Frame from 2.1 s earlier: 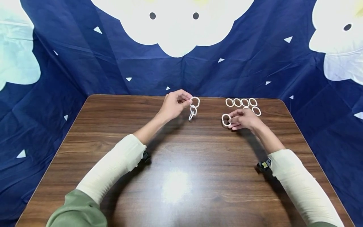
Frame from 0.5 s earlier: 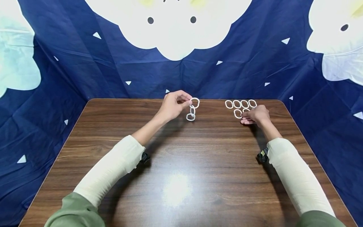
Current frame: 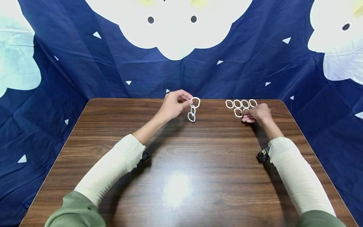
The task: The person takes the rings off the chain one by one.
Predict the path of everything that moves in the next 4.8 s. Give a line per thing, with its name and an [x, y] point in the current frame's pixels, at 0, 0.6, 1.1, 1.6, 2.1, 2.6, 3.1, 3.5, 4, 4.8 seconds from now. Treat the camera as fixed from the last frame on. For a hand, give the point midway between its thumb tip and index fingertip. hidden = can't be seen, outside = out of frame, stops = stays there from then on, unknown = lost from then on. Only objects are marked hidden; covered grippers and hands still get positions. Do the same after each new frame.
left hand: [187, 100] [187, 100] [187, 101] [189, 101] [188, 101] [186, 103] [187, 111] stops
right hand: [238, 113] [224, 106] [206, 100] [193, 98] [189, 100] [189, 99] [188, 98] [191, 97] [193, 99] [196, 103]

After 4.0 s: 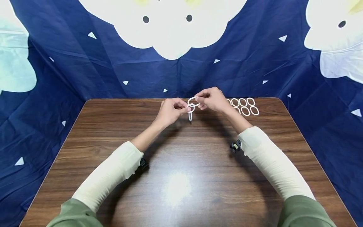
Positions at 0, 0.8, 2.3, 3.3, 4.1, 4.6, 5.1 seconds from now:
white plastic ring: [194, 102] [193, 103] [215, 115] [227, 113] stops
right hand: [191, 98] [193, 103] [214, 117] [224, 118] [222, 116] [209, 105] [193, 101]

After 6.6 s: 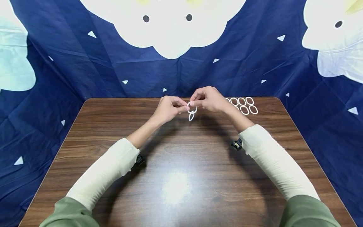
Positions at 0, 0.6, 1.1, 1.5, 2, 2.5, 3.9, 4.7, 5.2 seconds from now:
white plastic ring: [192, 107] [192, 106] [193, 104] [195, 105] [196, 108] [195, 107] [210, 116] [212, 116] [215, 114]
white plastic ring: [191, 116] [191, 114] [192, 113] [191, 113] [192, 113] [192, 112] [186, 119] [192, 118] [200, 115]
left hand: [184, 107] [187, 115] [185, 113] [186, 113] [187, 112] [187, 111] [180, 116] [186, 114] [194, 112]
right hand: [186, 103] [187, 101] [189, 100] [192, 102] [195, 107] [195, 105] [208, 118] [209, 122] [210, 121]

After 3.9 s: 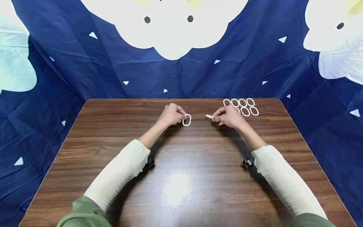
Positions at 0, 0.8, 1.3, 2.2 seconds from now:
white plastic ring: [187, 120] [192, 118] [201, 116] [208, 115]
left hand: [180, 117] [186, 115] [194, 112] [202, 117]

